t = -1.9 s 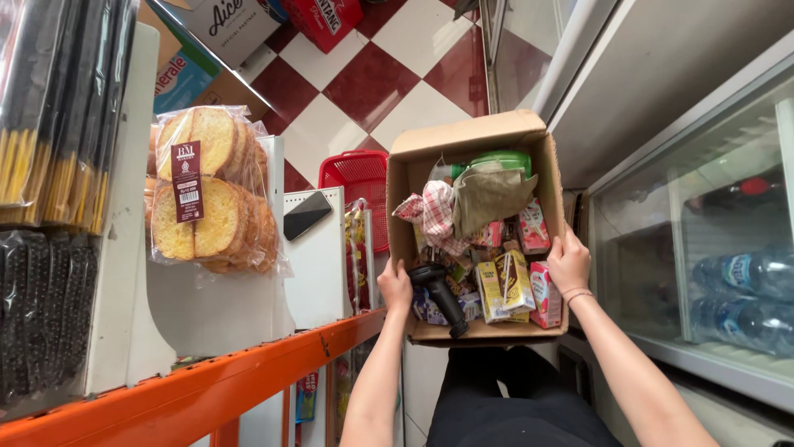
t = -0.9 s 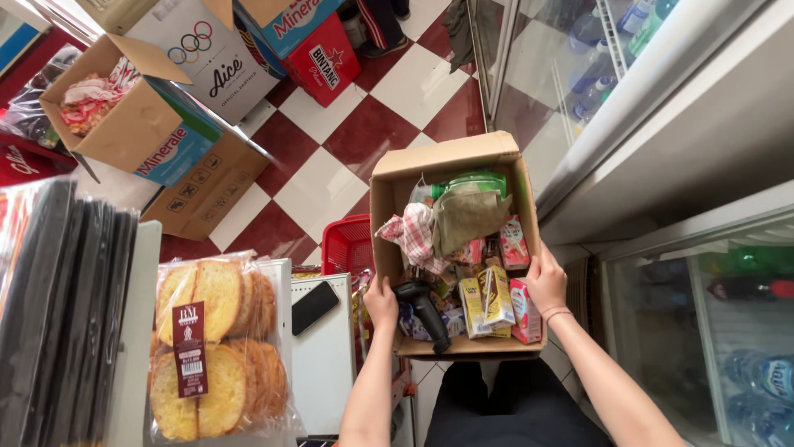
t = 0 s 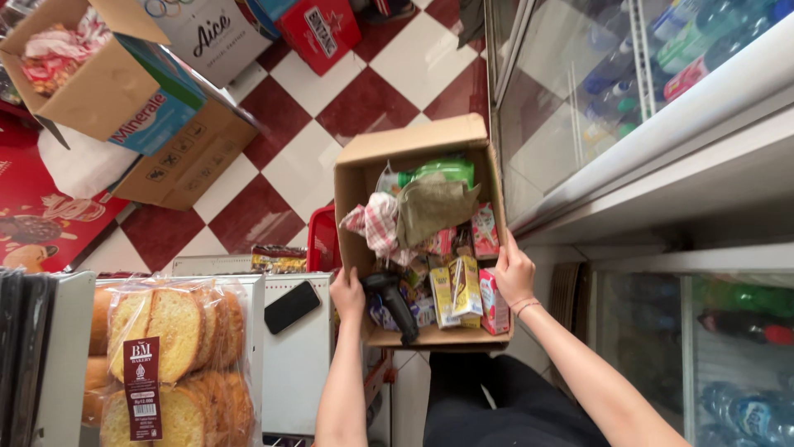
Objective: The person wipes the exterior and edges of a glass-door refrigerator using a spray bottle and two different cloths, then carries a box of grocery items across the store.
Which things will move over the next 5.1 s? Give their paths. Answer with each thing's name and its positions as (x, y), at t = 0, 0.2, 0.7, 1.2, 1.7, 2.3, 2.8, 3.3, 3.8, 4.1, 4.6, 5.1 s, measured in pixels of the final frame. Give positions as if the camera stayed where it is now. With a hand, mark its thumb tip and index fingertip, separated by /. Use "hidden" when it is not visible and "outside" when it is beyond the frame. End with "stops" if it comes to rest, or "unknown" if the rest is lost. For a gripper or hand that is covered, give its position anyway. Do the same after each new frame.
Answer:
open cardboard box of groceries: (422, 233) (421, 232) (424, 230) (406, 225) (415, 214) (407, 209) (422, 168) (429, 93) (427, 88) (447, 85) stops
olive green cloth: (434, 207) (434, 209) (427, 211) (405, 195) (417, 189) (414, 180) (430, 135) (433, 52) (437, 41) (459, 48) stops
red and white checkered cloth: (376, 226) (376, 225) (372, 227) (357, 224) (367, 209) (363, 201) (377, 158) (382, 75) (387, 62) (396, 68) (396, 68) hidden
left hand: (353, 268)/(351, 264) (353, 266)/(352, 265) (351, 266)/(348, 267) (343, 269)/(340, 269) (347, 254)/(346, 254) (343, 251)/(342, 252) (357, 211)/(356, 210) (362, 129)/(360, 127) (372, 129)/(358, 98) (442, 138)/(451, 95) (728, 240)/(785, 228) outside
right hand: (501, 248)/(504, 227) (501, 250)/(505, 229) (497, 250)/(501, 235) (479, 220)/(480, 207) (489, 222)/(491, 210) (485, 212)/(486, 201) (495, 163)/(496, 153) (497, 83)/(498, 76) (499, 93)/(500, 88) (504, 117)/(511, 104) (724, 265)/(765, 261) outside

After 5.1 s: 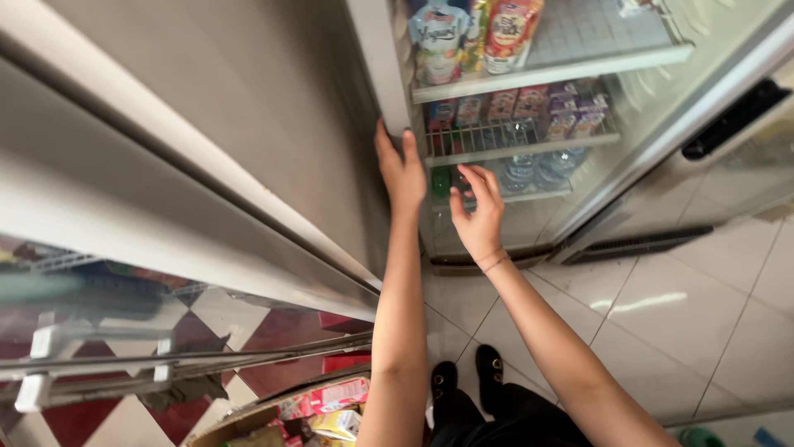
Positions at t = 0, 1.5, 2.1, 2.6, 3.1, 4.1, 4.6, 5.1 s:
glass refrigerator door: (521, 112) (574, 114) outside outside outside (600, 259) stops
left hand: (407, 131)/(382, 118) (456, 287)/(445, 249) (577, 424)/(577, 396) outside outside outside (577, 273)/(577, 246) (415, 329)/(397, 316)
right hand: (457, 188)/(460, 165) (451, 290)/(472, 271) (614, 404)/(651, 431) outside outside outside (613, 273)/(649, 253) (415, 310)/(406, 294)

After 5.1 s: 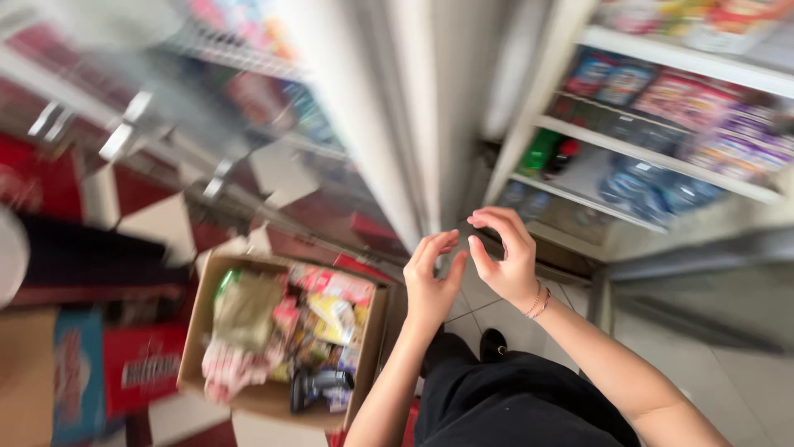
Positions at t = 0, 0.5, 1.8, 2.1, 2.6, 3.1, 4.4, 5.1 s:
olive green cloth: (247, 310) (247, 310) (242, 324) (272, 324) (309, 294) (536, 277) hidden hidden
red and white checkered cloth: (238, 368) (238, 368) (238, 368) (238, 386) (317, 361) (317, 361) hidden hidden
glass refrigerator door: (701, 298) (701, 298) (701, 298) (701, 298) (701, 298) (701, 298) (701, 298) outside
left hand: (463, 253)/(455, 231) (319, 328)/(307, 322) (228, 341)/(195, 325) (259, 337)/(230, 317) (298, 306)/(283, 296) (506, 277)/(487, 258) unknown
right hand: (474, 236)/(477, 215) (343, 297)/(328, 288) (264, 312)/(259, 317) (286, 315)/(281, 303) (318, 296)/(310, 259) (545, 261)/(503, 244) unknown

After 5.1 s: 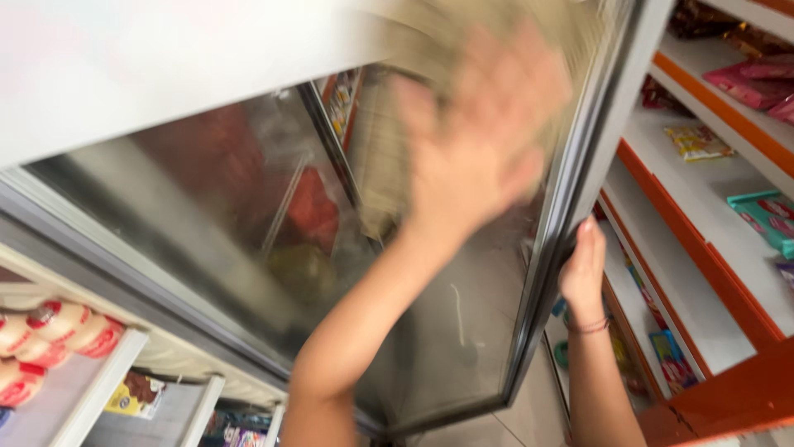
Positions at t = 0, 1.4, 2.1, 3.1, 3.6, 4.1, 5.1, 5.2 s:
olive green cloth: (465, 93) (264, 33) (395, 288) (524, 165) (500, 215) (364, 270) (334, 361) (343, 365)
glass refrigerator door: (347, 211) (389, 193) (392, 216) (355, 215) (356, 223) (396, 232) (406, 240) (401, 242)
left hand: (523, 170)/(504, 87) (378, 97)/(324, 6) (403, 308)/(416, 278) (544, 217)/(547, 182) (518, 260)/(520, 221) (404, 292)/(394, 251) (362, 366)/(362, 339) (366, 374)/(372, 344)
right hand: (590, 218)/(564, 206) (575, 218)/(561, 205) (556, 265)/(544, 282) (569, 294)/(548, 294) (556, 309)/(541, 312) (523, 311)/(562, 304) (485, 351)/(536, 339) (512, 330)/(570, 323)

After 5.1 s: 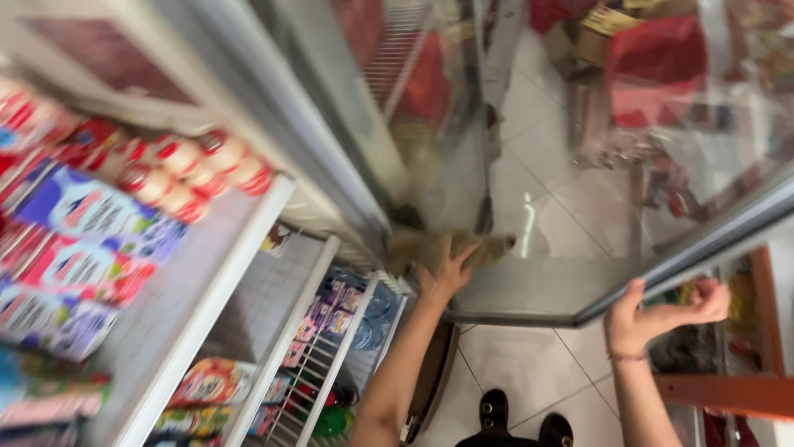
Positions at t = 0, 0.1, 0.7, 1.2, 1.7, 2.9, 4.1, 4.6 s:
olive green cloth: (444, 250) (451, 255) (516, 273) (573, 208) (533, 217) (550, 278) (489, 295) (444, 268)
glass refrigerator door: (533, 137) (531, 137) (506, 114) (491, 173) (494, 222) (510, 239) hidden (511, 201)
left hand: (471, 260)/(479, 235) (472, 269)/(485, 242) (522, 284)/(540, 272) (590, 249)/(610, 232) (605, 252)/(607, 239) (545, 288)/(553, 282) (499, 298)/(507, 286) (468, 283)/(460, 266)
right hand: (633, 282)/(711, 285) (680, 268)/(770, 278) (721, 256)/(718, 235) (661, 281)/(653, 262) (641, 276)/(629, 275) (608, 302)/(610, 289) unknown

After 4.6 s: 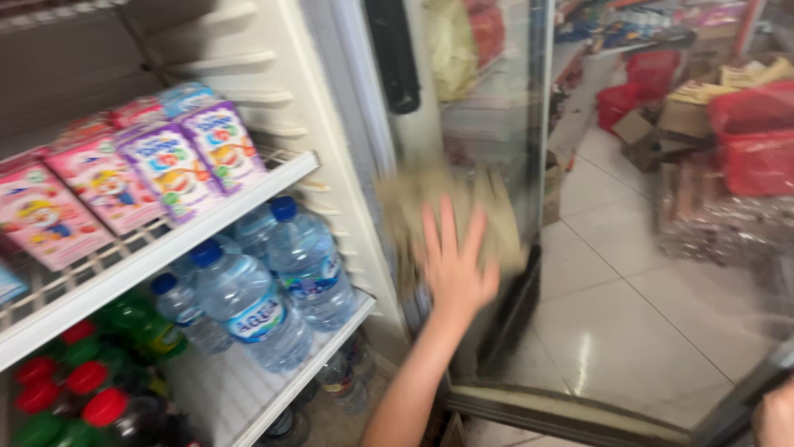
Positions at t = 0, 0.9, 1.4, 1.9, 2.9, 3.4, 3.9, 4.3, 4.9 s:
olive green cloth: (447, 223) (565, 416) (684, 430) (637, 438) (551, 326) (615, 371) outside outside (653, 218)
glass refrigerator door: (583, 186) (545, 262) (547, 272) (531, 290) (549, 276) (555, 273) (543, 247) (542, 140) (542, 140)
left hand: (491, 271)/(480, 221) (567, 424)/(607, 416) (714, 444)/(716, 413) outside/(655, 441) (616, 364)/(582, 350) (679, 409)/(692, 376) outside outside (691, 218)/(623, 164)
right hand: (779, 375)/(783, 377) (780, 446)/(757, 425) outside/(760, 436) outside/(764, 442) outside outside outside/(756, 436) outside (639, 200)/(544, 230)

